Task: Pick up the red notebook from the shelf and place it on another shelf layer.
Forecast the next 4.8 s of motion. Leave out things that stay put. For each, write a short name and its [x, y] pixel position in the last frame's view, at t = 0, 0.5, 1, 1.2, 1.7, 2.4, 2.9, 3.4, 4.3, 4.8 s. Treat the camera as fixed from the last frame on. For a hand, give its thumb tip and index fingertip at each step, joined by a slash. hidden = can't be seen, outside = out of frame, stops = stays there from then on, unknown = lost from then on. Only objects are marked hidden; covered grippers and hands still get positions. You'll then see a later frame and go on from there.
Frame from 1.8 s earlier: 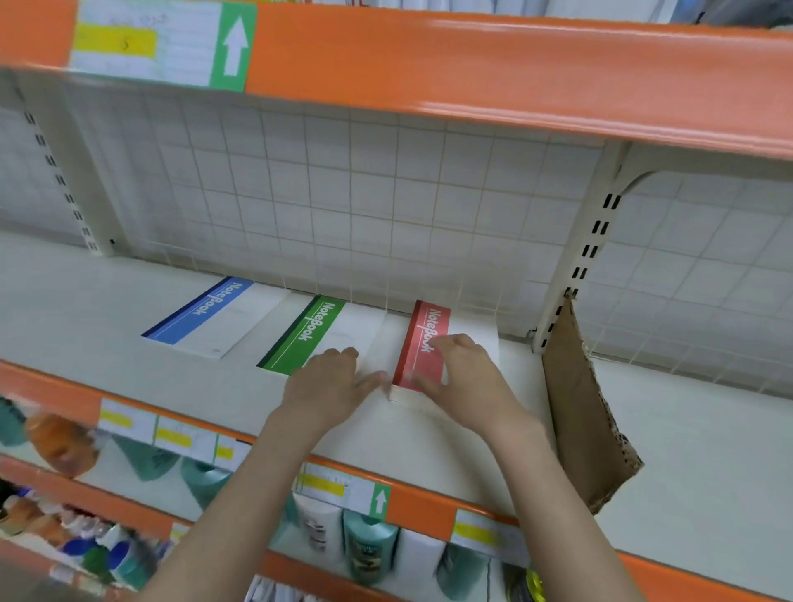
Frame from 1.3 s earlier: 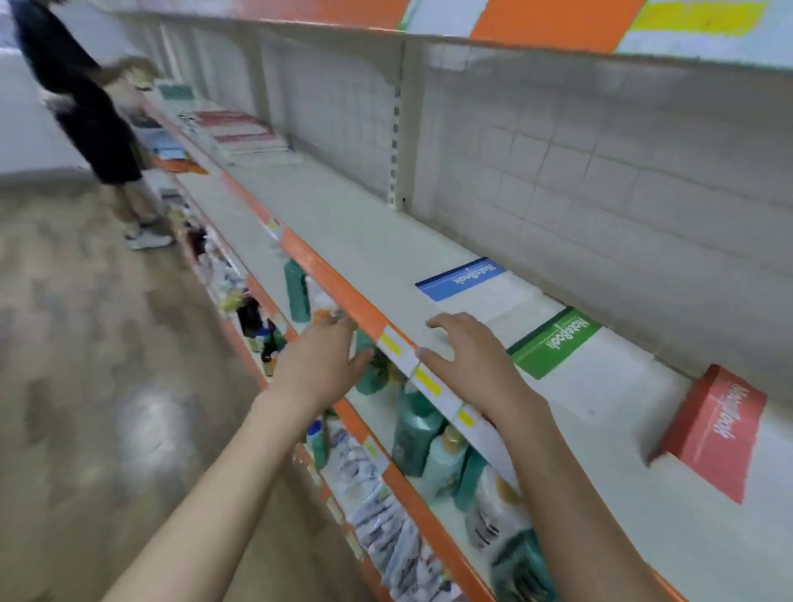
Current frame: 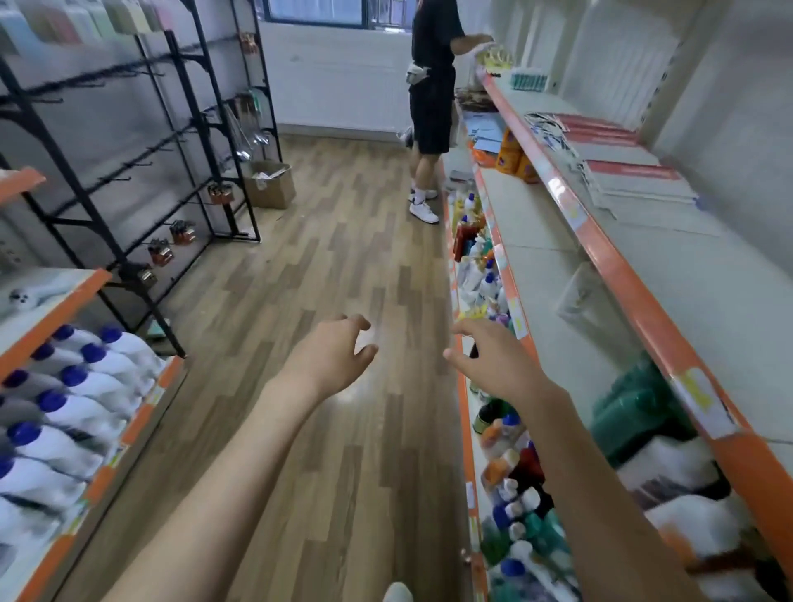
left hand: [374, 341]/[366, 322] [385, 248]/[379, 239] [391, 168]/[389, 162] [398, 158]/[397, 154] [434, 124]/[432, 125] [550, 97]/[559, 93] [589, 109]/[602, 109] [603, 128]/[617, 129] [604, 148]/[616, 148] [602, 153]/[606, 141]
right hand: [446, 347]/[450, 324] [437, 254]/[438, 244] [428, 174]/[432, 169] [432, 165]/[436, 161] [460, 129]/[463, 124] [573, 99]/[584, 91] [604, 125]/[621, 122] [612, 139]/[630, 140] [612, 156]/[621, 161] [635, 144]/[656, 138]

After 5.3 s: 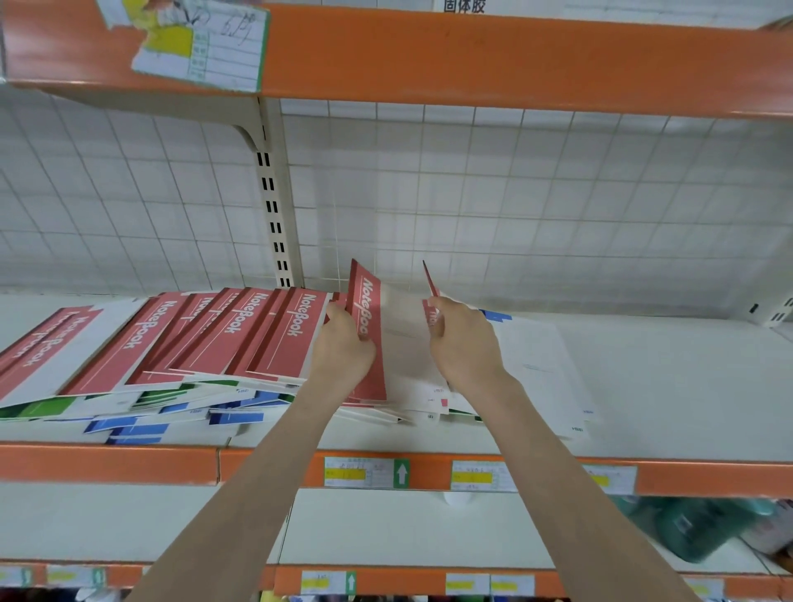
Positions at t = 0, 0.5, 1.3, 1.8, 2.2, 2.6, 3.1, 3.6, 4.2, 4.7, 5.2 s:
stack of red notebooks: [394, 341] [403, 335] [391, 332] [401, 308] [391, 324] [406, 299] [393, 317] [382, 285] [373, 274] [374, 277] [417, 320]
left hand: [360, 338]/[346, 318] [376, 324]/[384, 319] [341, 322]/[327, 317] [384, 351]/[345, 337] [346, 311]/[350, 307] [391, 341]/[355, 335] [363, 275]/[359, 294] [361, 289]/[348, 255] [375, 254]/[360, 248] [374, 304]/[358, 293] [379, 292]/[385, 286]
right hand: [446, 316]/[431, 308] [360, 368]/[367, 345] [386, 345]/[382, 307] [393, 329]/[392, 298] [364, 352]/[381, 312] [396, 326]/[394, 297] [371, 347]/[381, 307] [416, 282]/[431, 298] [394, 265]/[398, 255] [394, 302]/[395, 290] [446, 320]/[438, 321]

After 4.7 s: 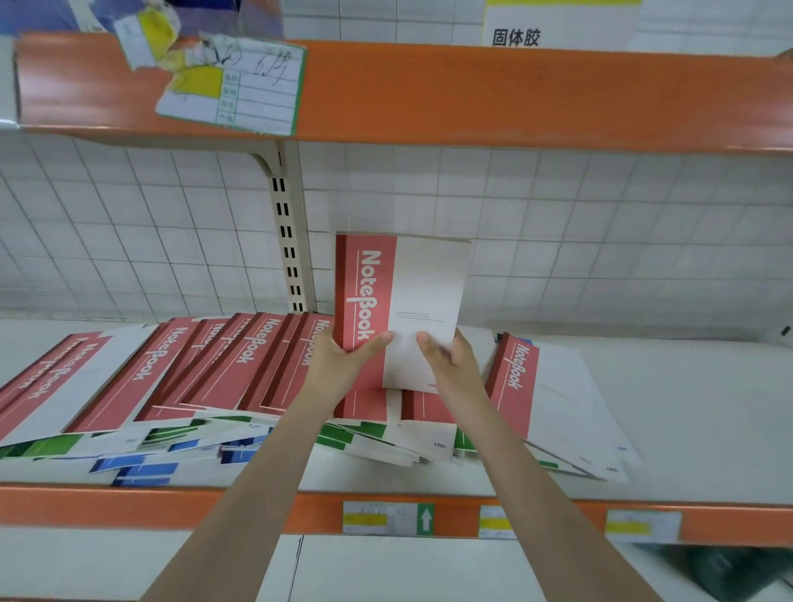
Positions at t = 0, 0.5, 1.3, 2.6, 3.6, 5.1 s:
stack of red notebooks: [399, 313] [440, 351] outside outside outside outside
left hand: [394, 334]/[377, 322] [399, 321]/[403, 315] outside outside outside outside
right hand: [414, 332]/[413, 317] [469, 351]/[460, 352] outside unknown

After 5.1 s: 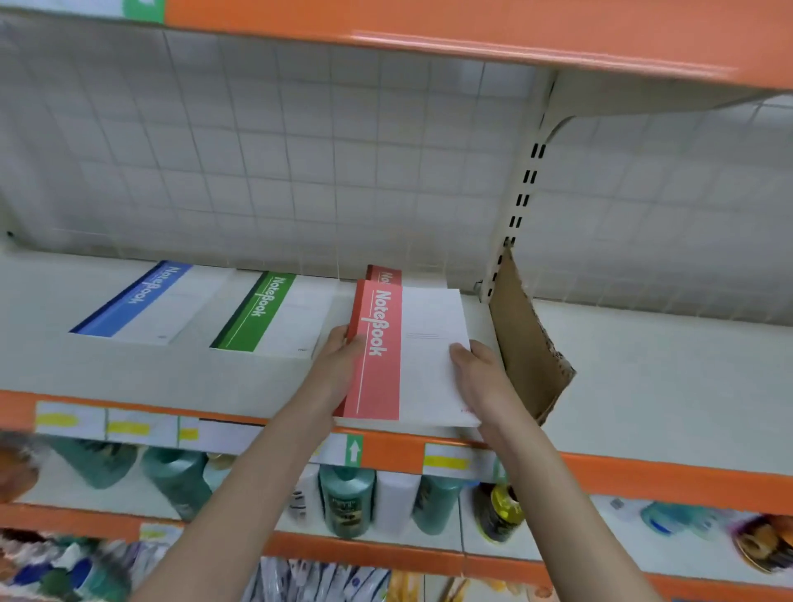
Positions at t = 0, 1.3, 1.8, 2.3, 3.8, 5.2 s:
stack of red notebooks: [409, 353] [409, 309] [408, 310] [406, 310] [407, 306] hidden
left hand: [366, 323]/[367, 323] [364, 283]/[366, 297] [361, 289]/[376, 300] [369, 291]/[387, 290] [400, 356]/[386, 318] outside
right hand: [455, 346]/[440, 352] [454, 317]/[447, 309] [447, 315]/[435, 307] [441, 317]/[429, 312] [391, 344]/[439, 277] outside

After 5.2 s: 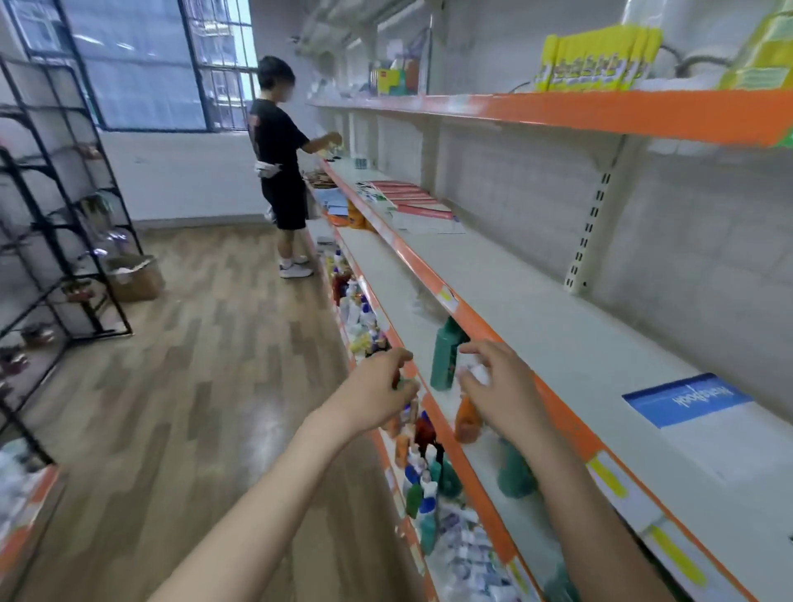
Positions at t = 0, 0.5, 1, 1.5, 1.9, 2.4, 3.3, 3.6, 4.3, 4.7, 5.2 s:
left hand: [416, 378]/[412, 348] [321, 336]/[318, 318] [325, 271]/[320, 260] [313, 239]/[308, 231] [297, 212]/[294, 207] [299, 200]/[298, 196] [394, 186]/[403, 183] [402, 190]/[412, 189] [410, 186]/[415, 193] [399, 184]/[407, 182] [396, 186]/[399, 181]
right hand: [457, 365]/[454, 341] [362, 318]/[359, 308] [354, 258]/[352, 249] [346, 234]/[348, 229] [328, 209]/[330, 204] [328, 195]/[330, 191] [408, 194]/[417, 191] [411, 204]/[423, 213] [400, 184]/[405, 186] [409, 197]/[415, 200] [408, 191]/[404, 190]

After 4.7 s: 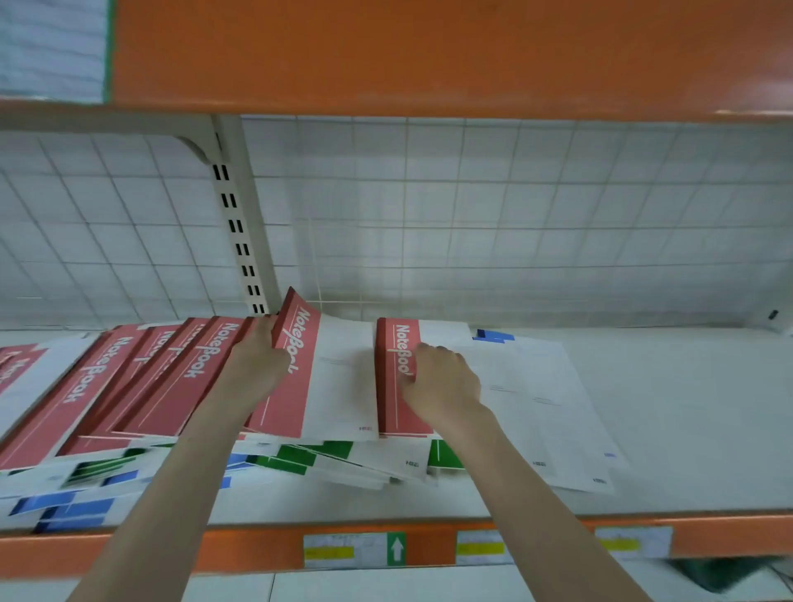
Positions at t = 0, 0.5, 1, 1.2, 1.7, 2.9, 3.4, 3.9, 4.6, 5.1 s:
stack of red notebooks: [317, 372] [311, 378] [330, 379] [311, 375] [313, 380] [248, 382] [243, 385] [243, 384] [266, 381] [268, 382]
left hand: [280, 353]/[287, 329] [268, 363]/[276, 346] [309, 360]/[289, 346] [272, 363]/[264, 342] [273, 360]/[270, 347] [216, 366]/[203, 348] [201, 369]/[193, 352] [197, 365]/[199, 352] [220, 362]/[216, 354] [222, 360]/[221, 351]
right hand: [404, 369]/[416, 363] [386, 356]/[398, 366] [335, 345]/[326, 348] [389, 362]/[395, 354] [372, 342]/[377, 325] [307, 377]/[356, 359] [305, 373]/[353, 353] [339, 372]/[353, 327] [285, 345]/[274, 326] [317, 376]/[345, 370]

